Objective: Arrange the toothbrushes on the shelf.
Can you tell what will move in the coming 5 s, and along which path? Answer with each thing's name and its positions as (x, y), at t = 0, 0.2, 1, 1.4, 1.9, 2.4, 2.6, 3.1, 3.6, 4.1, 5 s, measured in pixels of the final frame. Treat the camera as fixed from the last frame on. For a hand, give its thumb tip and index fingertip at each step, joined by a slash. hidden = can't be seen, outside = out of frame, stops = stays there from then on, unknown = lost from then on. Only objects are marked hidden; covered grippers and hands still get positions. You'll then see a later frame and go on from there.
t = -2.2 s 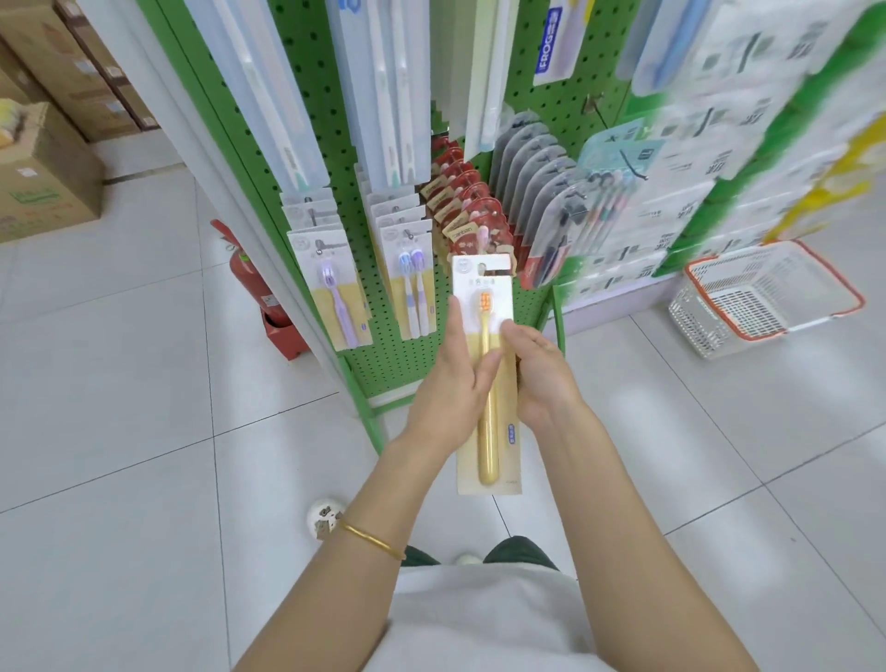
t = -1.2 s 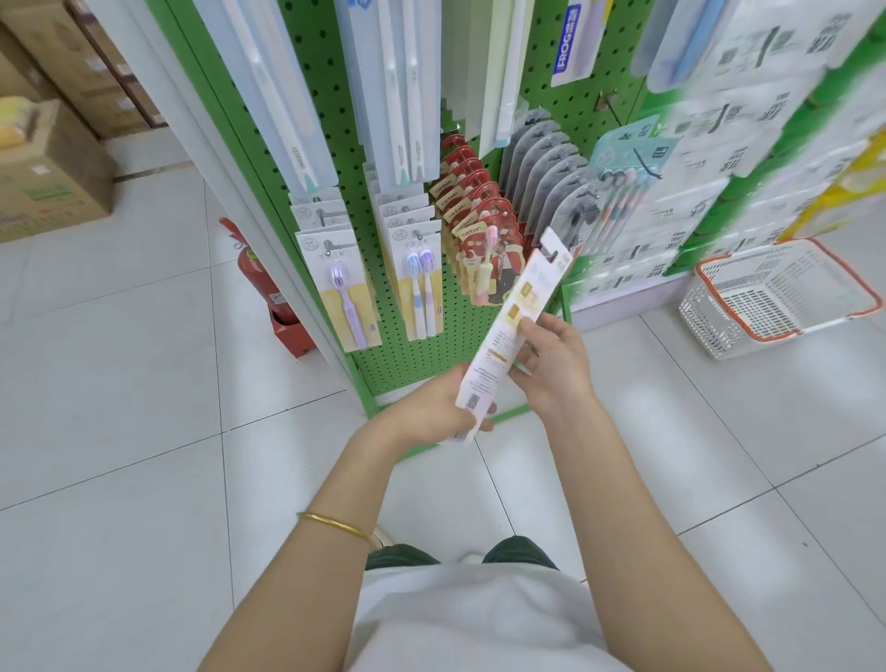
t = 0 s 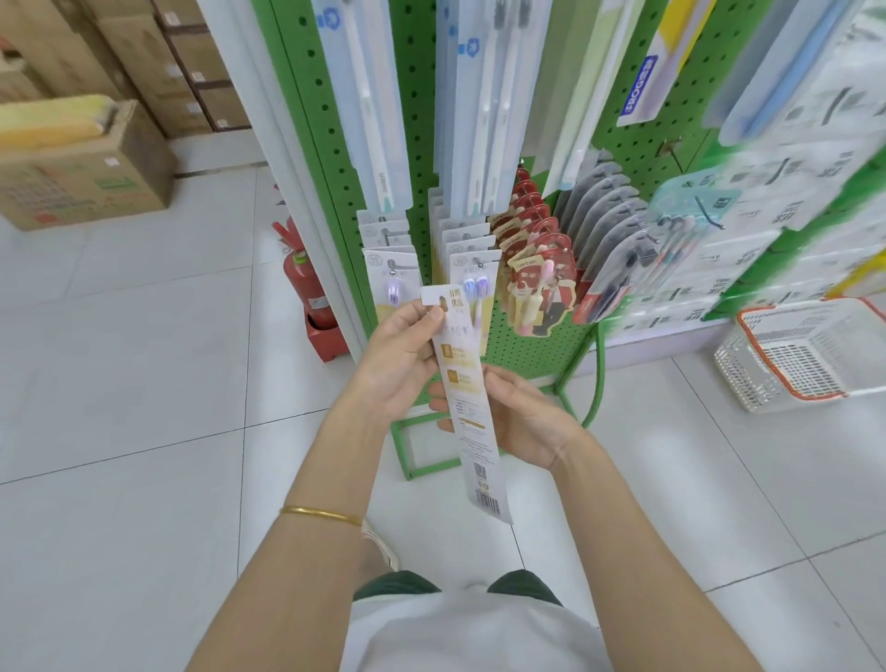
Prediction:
yellow toothbrush pack: (467, 399) (446, 400) (409, 332) (407, 318) (404, 311) (397, 307) stops
pink toothbrush pack: hidden hidden hidden hidden hidden (367, 249) (364, 264) (341, 327) (469, 398) (545, 415) (593, 360)
left hand: (442, 311)/(454, 316) (413, 306)/(425, 303) (339, 305)/(350, 298) (327, 262)/(332, 252) (363, 217)/(370, 217) (357, 223)/(370, 225) (353, 224)/(363, 228) (306, 293)/(313, 291) (409, 329)/(419, 328) (552, 327)/(497, 276) (546, 464)/(555, 369)
right hand: (471, 379)/(439, 376) (429, 380)/(420, 369) (381, 326)/(425, 310) (382, 315)/(423, 296) (396, 314)/(431, 287) (407, 321)/(440, 290) (409, 320)/(442, 289) (416, 339)/(448, 304) (481, 374)/(470, 380) (551, 367)/(544, 384) (614, 349)/(589, 345)

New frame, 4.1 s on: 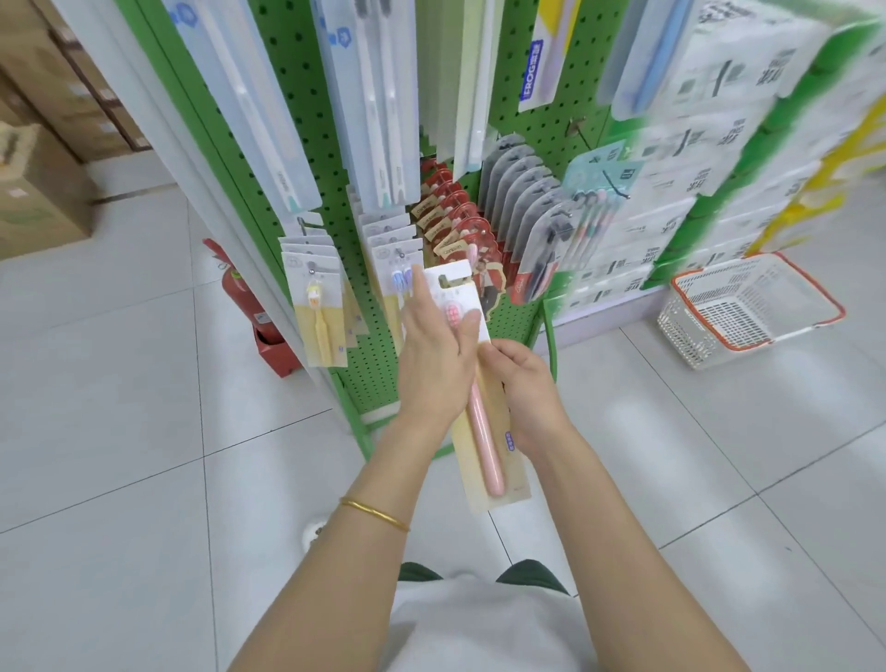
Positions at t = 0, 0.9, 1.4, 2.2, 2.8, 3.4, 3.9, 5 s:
pink toothbrush pack: (475, 391) (519, 333) (500, 329) (429, 382) (362, 363) (336, 334) (336, 310) (334, 315)
left hand: (470, 305)/(412, 263) (486, 439)/(483, 347) (479, 407)/(475, 397) (398, 313)/(411, 321) (314, 339)/(317, 327) (268, 329)/(271, 317) (231, 256)/(239, 237) (257, 214)/(264, 214)
right hand: (477, 345)/(471, 361) (537, 320)/(515, 320) (507, 333)/(509, 323) (432, 380)/(437, 378) (336, 376)/(356, 348) (304, 344)/(352, 322) (303, 324)/(346, 309) (332, 337)/(370, 297)

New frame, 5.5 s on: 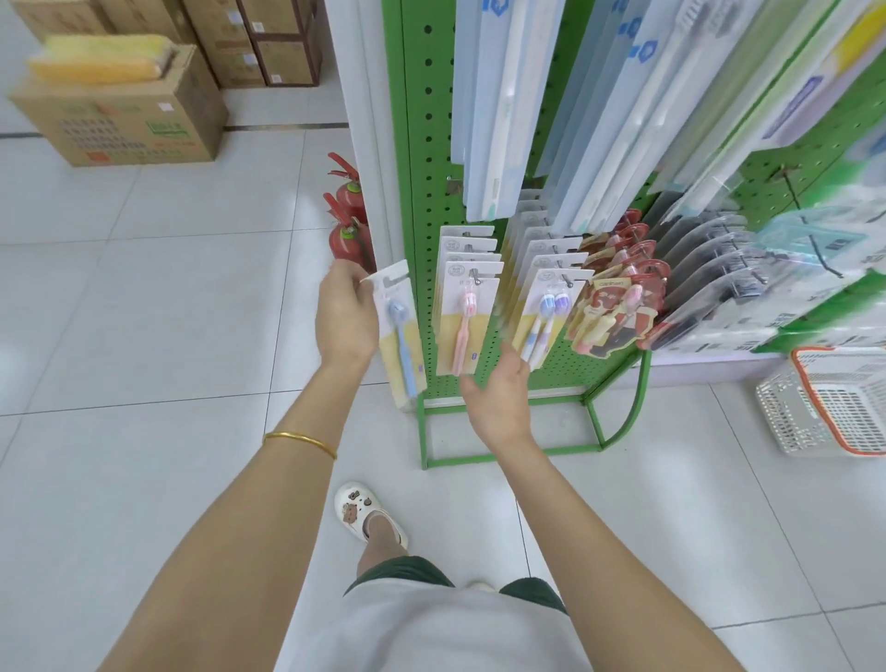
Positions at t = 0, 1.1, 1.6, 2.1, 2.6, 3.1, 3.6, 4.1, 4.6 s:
blue toothbrush pack: (400, 333) (645, 437) (695, 417) (668, 404) (625, 435) (624, 429) (597, 430) (498, 366) (473, 337)
left hand: (359, 284)/(367, 282) (668, 421)/(638, 353) (650, 519)/(654, 424) (621, 477)/(620, 450) (642, 362)/(646, 365) (641, 315)/(644, 319) (601, 307)/(597, 313) (456, 305)/(468, 307) (455, 305)/(454, 292)
right hand: (466, 374)/(506, 339) (671, 402)/(657, 400) (726, 404)/(716, 410) (679, 404)/(693, 400) (646, 418)/(640, 407) (643, 417)/(634, 409) (624, 430)/(564, 411) (468, 377)/(502, 348) (441, 355)/(484, 346)

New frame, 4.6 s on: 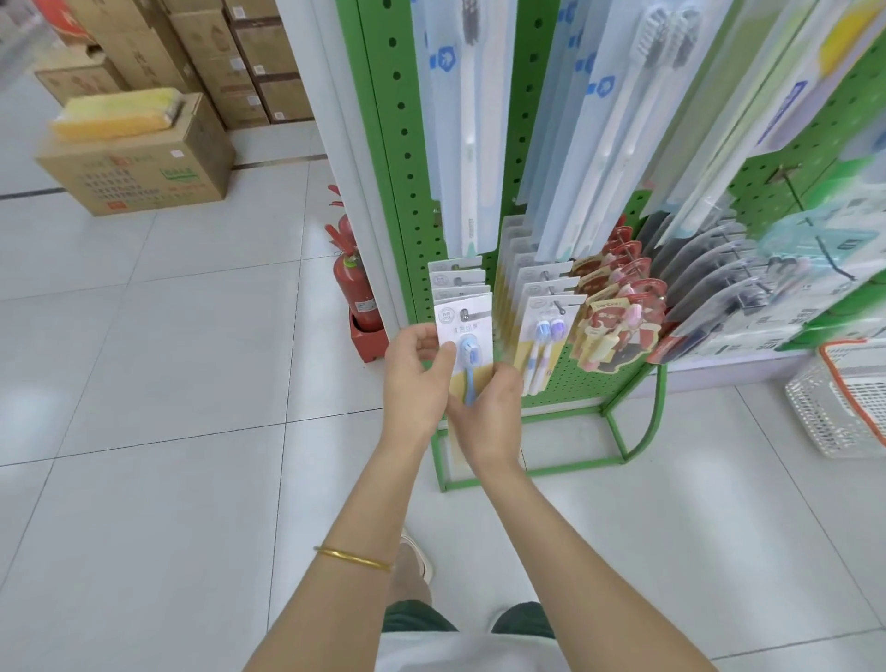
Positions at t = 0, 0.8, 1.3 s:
blue toothbrush pack: (468, 371) (463, 345) (465, 347)
right hand: (438, 391)/(482, 378) (454, 357)/(473, 348) (452, 358)/(483, 345)

